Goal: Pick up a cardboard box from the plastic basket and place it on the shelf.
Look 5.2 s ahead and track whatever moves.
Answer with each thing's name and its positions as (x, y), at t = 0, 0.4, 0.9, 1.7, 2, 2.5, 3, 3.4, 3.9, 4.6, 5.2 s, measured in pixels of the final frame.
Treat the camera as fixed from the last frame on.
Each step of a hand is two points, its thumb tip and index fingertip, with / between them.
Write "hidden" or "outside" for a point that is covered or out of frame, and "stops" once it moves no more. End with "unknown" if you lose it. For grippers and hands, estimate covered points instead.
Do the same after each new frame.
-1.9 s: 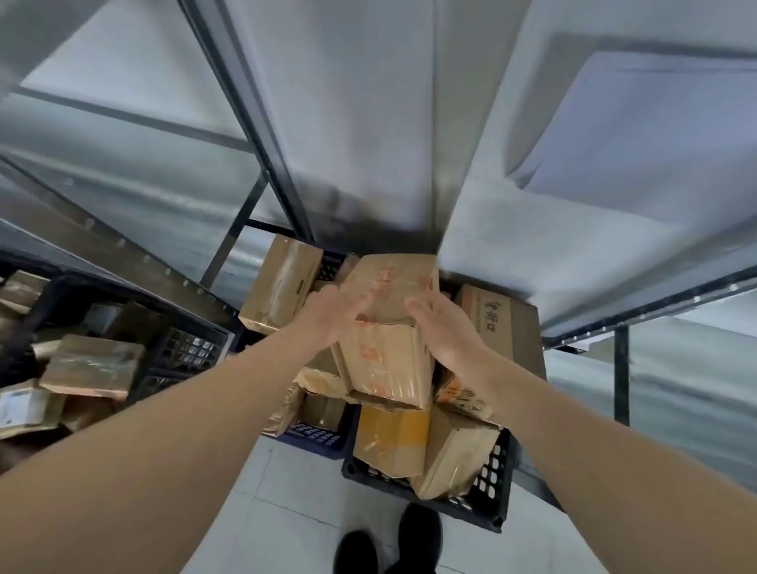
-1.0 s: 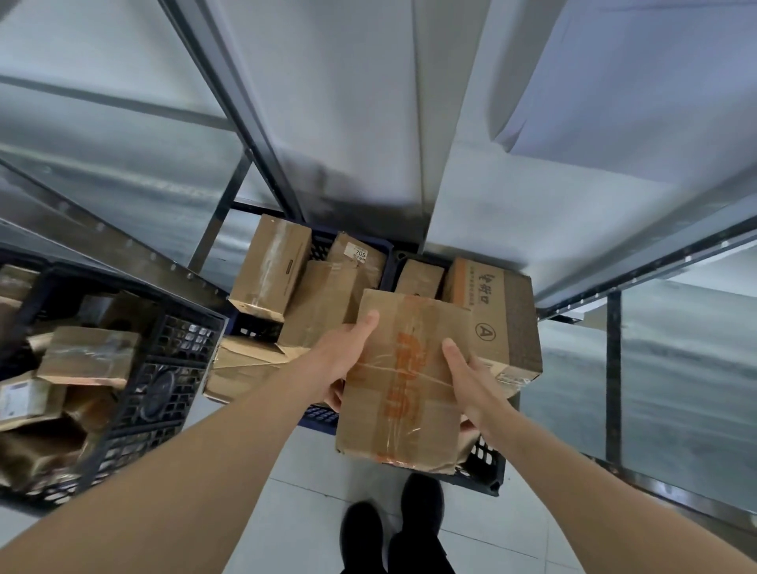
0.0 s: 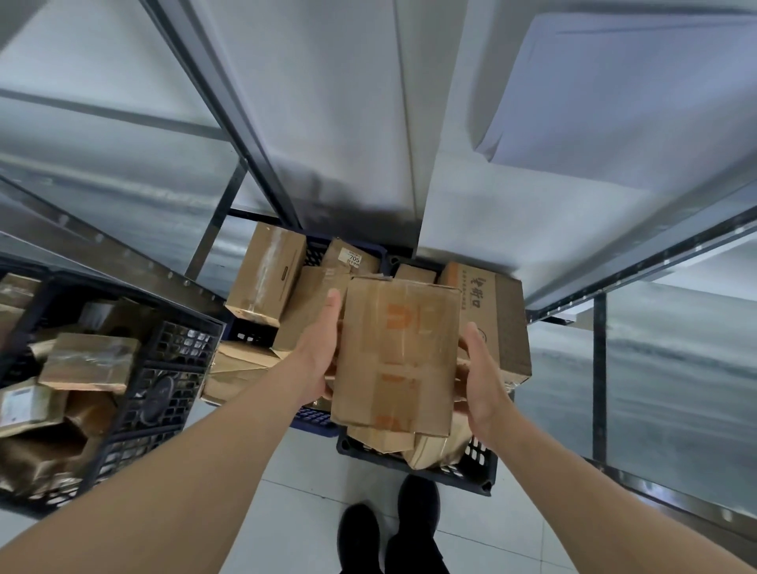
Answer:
taped cardboard box marked 8025: (396, 355) (397, 357) (401, 360) (427, 332) (528, 431) hidden hidden hidden hidden hidden hidden
left hand: (337, 288)/(366, 331) (353, 320)/(377, 342) (359, 362)/(366, 370) (358, 304)/(339, 315) unknown
right hand: (466, 324)/(434, 332) (446, 334)/(427, 347) (440, 396)/(431, 368) (540, 297)/(465, 326) unknown

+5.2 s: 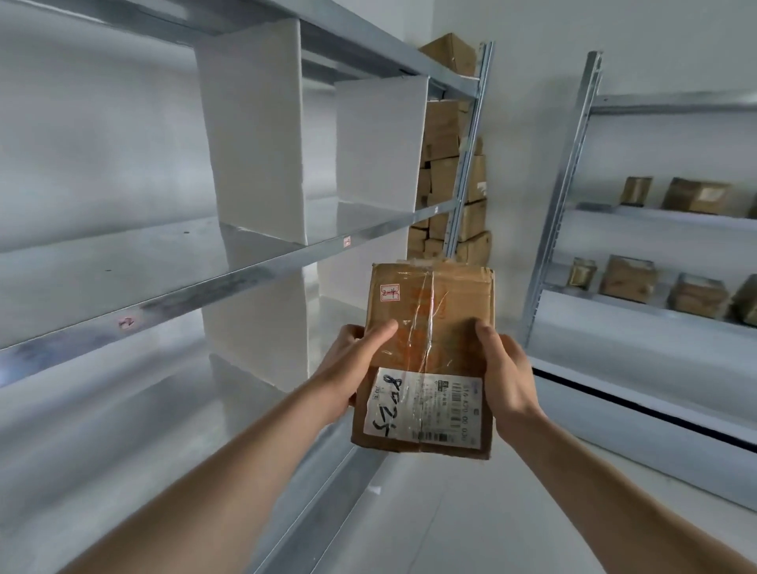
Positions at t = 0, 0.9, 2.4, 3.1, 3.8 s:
taped cardboard box marked 8025: (427, 359) (483, 277) (427, 273) (408, 277) (393, 285)
left hand: (399, 320)/(381, 335) (480, 244)/(464, 258) (435, 254)/(423, 259) (428, 266)/(406, 269) (418, 291)/(407, 286)
right hand: (478, 321)/(468, 335) (512, 248)/(507, 260) (444, 245)/(440, 252) (431, 256)/(422, 257) (427, 278)/(411, 267)

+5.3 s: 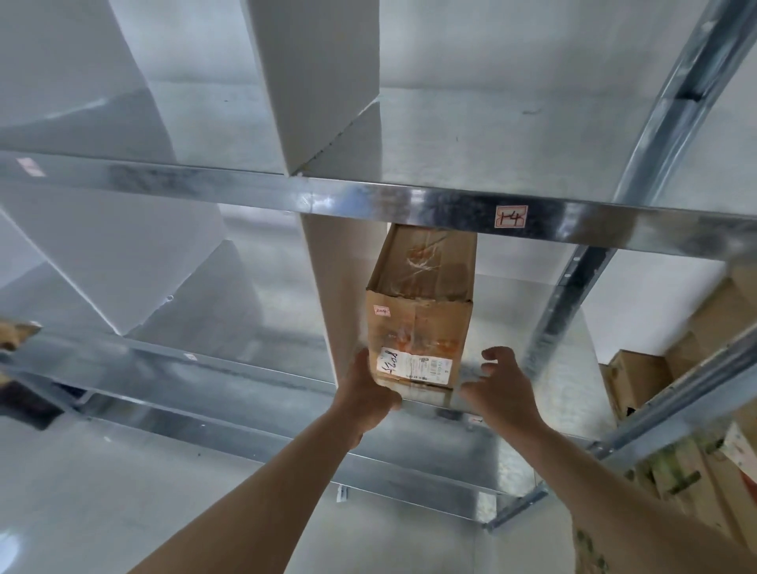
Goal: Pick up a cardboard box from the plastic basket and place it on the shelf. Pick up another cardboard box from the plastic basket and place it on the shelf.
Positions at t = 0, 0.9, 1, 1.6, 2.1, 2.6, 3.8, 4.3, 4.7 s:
left hand: (392, 404)/(388, 352) outside outside outside outside outside outside outside outside/(2, 318)
right hand: (457, 389)/(477, 358) (2, 480)/outside outside outside outside outside outside outside/(3, 304) outside/(13, 323)

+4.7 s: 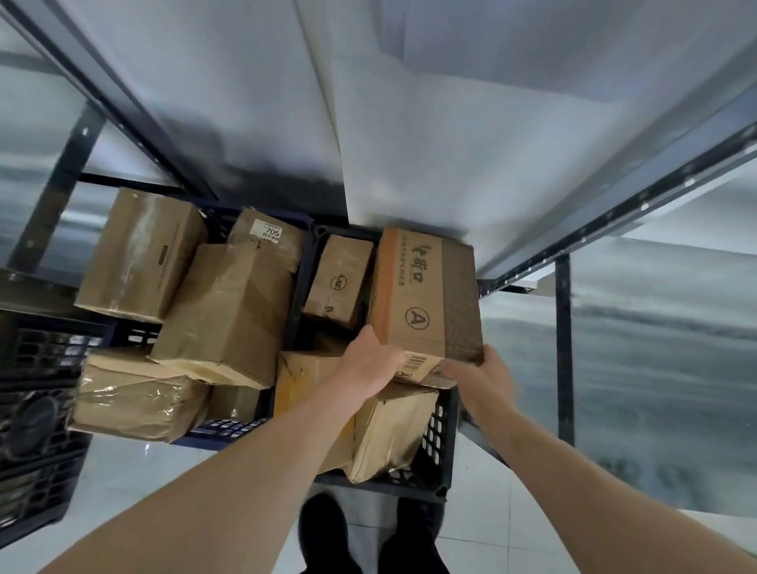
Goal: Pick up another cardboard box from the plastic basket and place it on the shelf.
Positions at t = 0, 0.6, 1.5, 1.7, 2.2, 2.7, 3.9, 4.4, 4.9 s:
printed cardboard box marked 7786: (426, 304) (428, 304) (394, 333) (398, 324) (387, 328) (386, 438) hidden hidden hidden
left hand: (400, 356)/(387, 332) (385, 311)/(384, 271) (365, 283)/(357, 281) (369, 287)/(362, 264) (330, 289)/(296, 270) unknown
right hand: (441, 365)/(456, 352) (463, 302)/(477, 274) (440, 320)/(433, 284) (435, 320)/(449, 270) (444, 344)/(477, 284) unknown

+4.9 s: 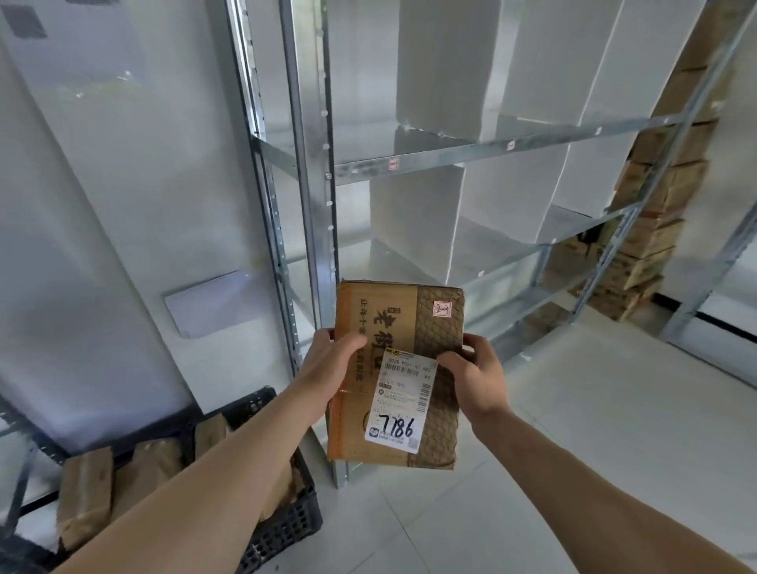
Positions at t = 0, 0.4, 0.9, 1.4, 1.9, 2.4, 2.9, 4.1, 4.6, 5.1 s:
printed cardboard box marked 7786: (396, 374) (534, 330) (653, 299) (672, 252) (679, 225) (699, 203) (671, 193) (612, 177) (599, 179) (587, 186)
left hand: (375, 331)/(362, 339) (509, 293)/(486, 298) (625, 266)/(597, 272) (652, 224)/(628, 235) (661, 203)/(641, 212) (677, 186)/(657, 194) (651, 179)/(637, 184) (598, 176)/(590, 174) (590, 182)/(573, 183) (585, 192)/(566, 190)
right hand: (441, 358)/(447, 339) (569, 324)/(574, 311) (694, 294)/(691, 286) (711, 249)/(714, 248) (715, 224)/(718, 223) (721, 199)/(721, 197) (687, 189)/(684, 188) (617, 176)/(606, 176) (606, 181)/(594, 181) (592, 196)/(585, 189)

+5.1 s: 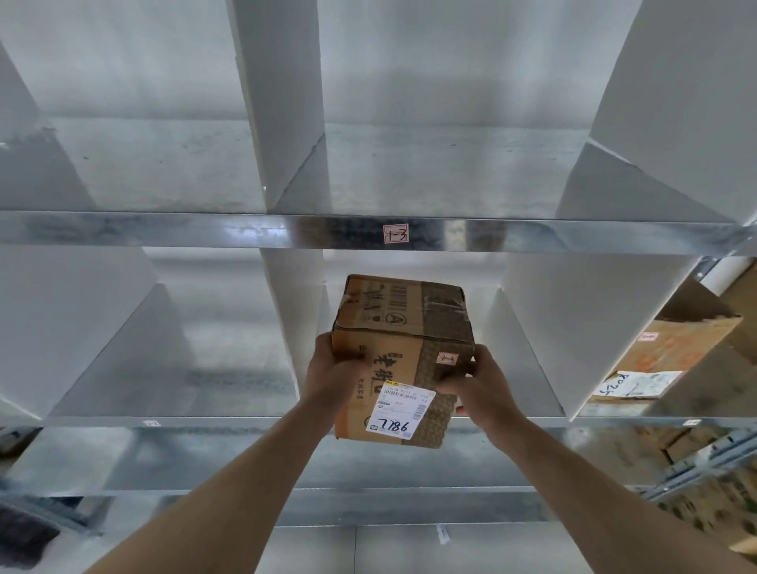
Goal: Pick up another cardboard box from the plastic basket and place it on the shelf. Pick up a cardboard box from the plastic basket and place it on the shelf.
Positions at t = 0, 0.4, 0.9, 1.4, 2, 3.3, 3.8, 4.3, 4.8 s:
printed cardboard box marked 7786: (401, 361) (397, 354) (392, 331) (390, 324) (384, 322) (382, 333) (382, 333) (382, 333) hidden
left hand: (365, 377)/(361, 342) (360, 368)/(349, 339) (358, 354)/(350, 325) (358, 343)/(352, 314) (364, 336)/(355, 314) (311, 421)/(275, 393) outside outside outside
right hand: (431, 385)/(446, 355) (433, 386)/(442, 344) (425, 362)/(434, 324) (424, 343)/(433, 317) (419, 348)/(427, 323) (342, 393)/(370, 369) outside/(143, 528) outside outside

